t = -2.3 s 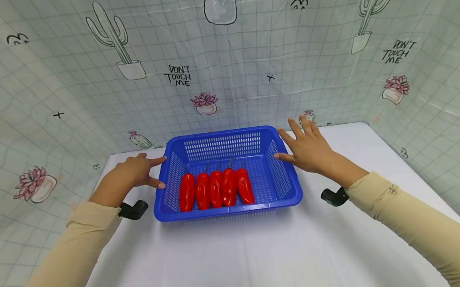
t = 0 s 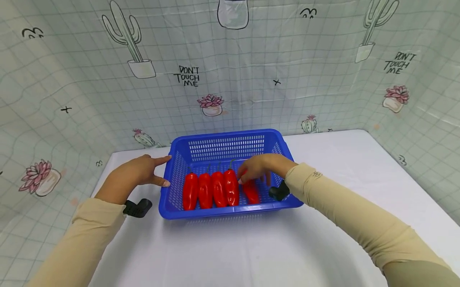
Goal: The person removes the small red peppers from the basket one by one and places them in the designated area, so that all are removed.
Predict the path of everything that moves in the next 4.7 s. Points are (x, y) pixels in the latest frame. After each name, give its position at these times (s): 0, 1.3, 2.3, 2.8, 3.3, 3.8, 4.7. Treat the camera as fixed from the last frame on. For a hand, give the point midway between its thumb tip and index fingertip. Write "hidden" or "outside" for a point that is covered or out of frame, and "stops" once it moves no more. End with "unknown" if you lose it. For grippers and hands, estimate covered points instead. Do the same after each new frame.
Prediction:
small red pepper: (250, 189) (250, 158) (256, 146) (269, 129) (282, 129) (293, 130) (308, 139)
right hand: (241, 181) (238, 152) (249, 131) (264, 115) (279, 115) (290, 116) (307, 125)

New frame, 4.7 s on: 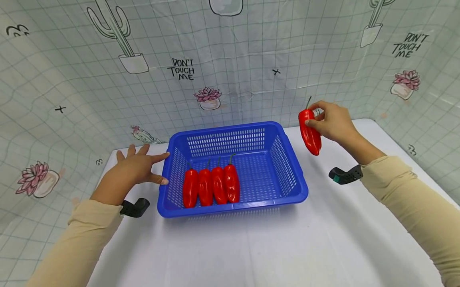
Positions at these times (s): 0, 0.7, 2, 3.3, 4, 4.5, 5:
small red pepper: (310, 132) (309, 142) (310, 160) (298, 163) stops
right hand: (309, 117) (309, 130) (305, 148) (299, 135) (271, 127) (240, 140) (229, 156)

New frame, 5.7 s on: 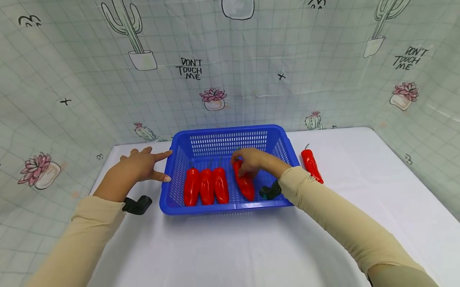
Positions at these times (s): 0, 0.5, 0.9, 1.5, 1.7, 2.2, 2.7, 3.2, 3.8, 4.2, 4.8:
small red pepper: (244, 181) (245, 172) (250, 161) (256, 158) (256, 156) (257, 157) (263, 153) (268, 151) (278, 150) (283, 149) (290, 146)
right hand: (237, 169) (237, 160) (243, 150) (247, 146) (248, 144) (250, 144) (257, 140) (262, 137) (272, 136) (277, 135) (286, 132)

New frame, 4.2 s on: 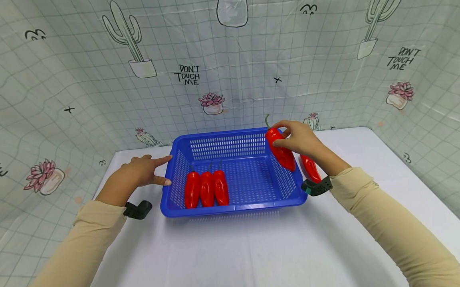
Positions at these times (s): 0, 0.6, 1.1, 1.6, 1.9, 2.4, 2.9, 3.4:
small red pepper: (280, 150) (288, 147) (298, 145) (315, 140) (320, 145) (323, 155) (322, 162) (319, 165)
right hand: (274, 136) (283, 133) (293, 133) (312, 126) (317, 131) (323, 142) (322, 149) (320, 152)

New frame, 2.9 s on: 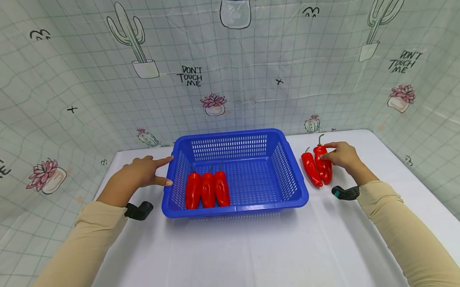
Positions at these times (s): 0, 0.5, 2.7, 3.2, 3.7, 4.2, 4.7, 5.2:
small red pepper: (222, 188) (222, 188) (222, 188) (223, 190) (224, 187) (232, 183) (235, 184) (239, 172)
right hand: (324, 151) (321, 154) (221, 165) (219, 186) (222, 184) (228, 179) (229, 178) (229, 163)

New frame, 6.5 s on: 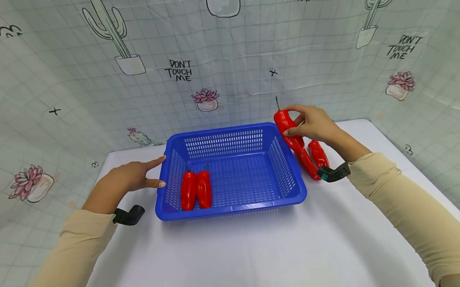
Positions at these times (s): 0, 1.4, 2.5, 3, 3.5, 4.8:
small red pepper: (289, 132) (343, 128) (334, 152) (331, 153) stops
right hand: (287, 123) (342, 117) (335, 143) (333, 145) (337, 140) (313, 111)

